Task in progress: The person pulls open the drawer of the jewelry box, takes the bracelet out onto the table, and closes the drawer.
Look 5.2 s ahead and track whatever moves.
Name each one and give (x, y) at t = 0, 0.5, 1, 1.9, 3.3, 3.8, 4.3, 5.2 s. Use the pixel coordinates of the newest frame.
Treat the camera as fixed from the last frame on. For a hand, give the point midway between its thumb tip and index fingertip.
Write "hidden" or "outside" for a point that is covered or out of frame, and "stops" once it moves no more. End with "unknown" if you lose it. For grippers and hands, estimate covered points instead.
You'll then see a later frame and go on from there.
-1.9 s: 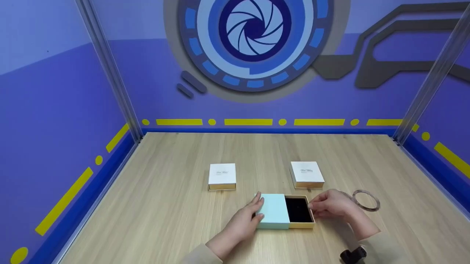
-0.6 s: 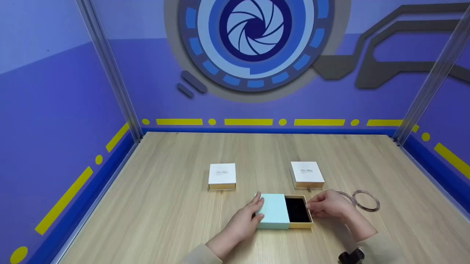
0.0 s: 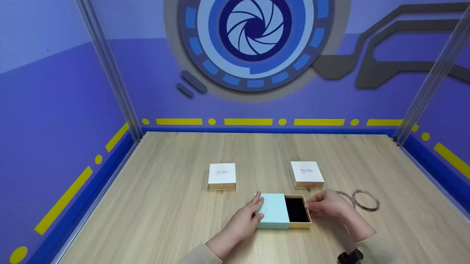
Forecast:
right hand: (307, 210) (306, 210) (306, 210) (302, 210) (297, 210) (296, 210) (293, 209) (289, 210)

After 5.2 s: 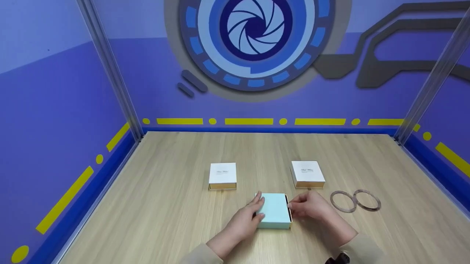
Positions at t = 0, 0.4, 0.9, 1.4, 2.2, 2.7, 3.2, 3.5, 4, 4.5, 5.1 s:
right hand: (290, 210) (289, 209) (289, 209) (288, 209) (287, 207) (286, 201) (285, 199) (288, 201) (288, 209) (284, 215) (284, 206)

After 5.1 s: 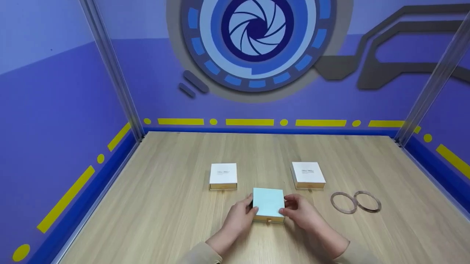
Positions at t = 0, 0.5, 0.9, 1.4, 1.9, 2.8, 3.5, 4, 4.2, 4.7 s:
mint green jewelry box: (269, 205) (268, 204) (268, 203) (266, 197) (261, 186) (259, 177) stops
left hand: (258, 202) (258, 202) (257, 200) (255, 195) (251, 184) (248, 176) (249, 172) (258, 165) (266, 162) (291, 166)
right hand: (284, 207) (284, 205) (283, 202) (281, 197) (277, 185) (274, 176) (275, 175) (286, 166) (296, 163) (323, 166)

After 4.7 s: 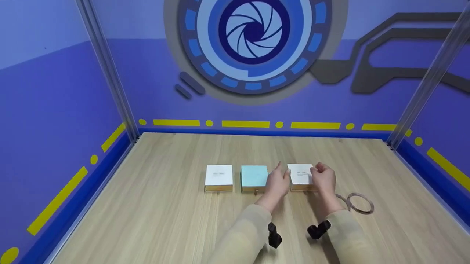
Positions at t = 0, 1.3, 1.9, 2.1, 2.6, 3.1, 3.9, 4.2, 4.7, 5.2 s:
white jewelry box: (302, 177) (300, 186) (299, 192) (298, 195) (297, 201) (293, 207) (279, 214) (273, 215) stops
left hand: (286, 168) (288, 180) (286, 186) (286, 188) (285, 194) (280, 200) (266, 207) (261, 207) stops
right hand: (317, 168) (311, 183) (310, 189) (309, 191) (308, 197) (304, 203) (290, 210) (286, 211) (283, 210) (280, 208)

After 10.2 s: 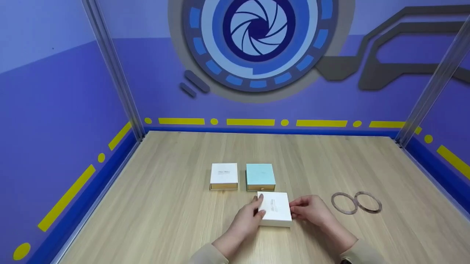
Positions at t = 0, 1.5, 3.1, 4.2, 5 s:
right hand: (291, 211) (295, 213) (304, 213) (311, 213) (316, 213)

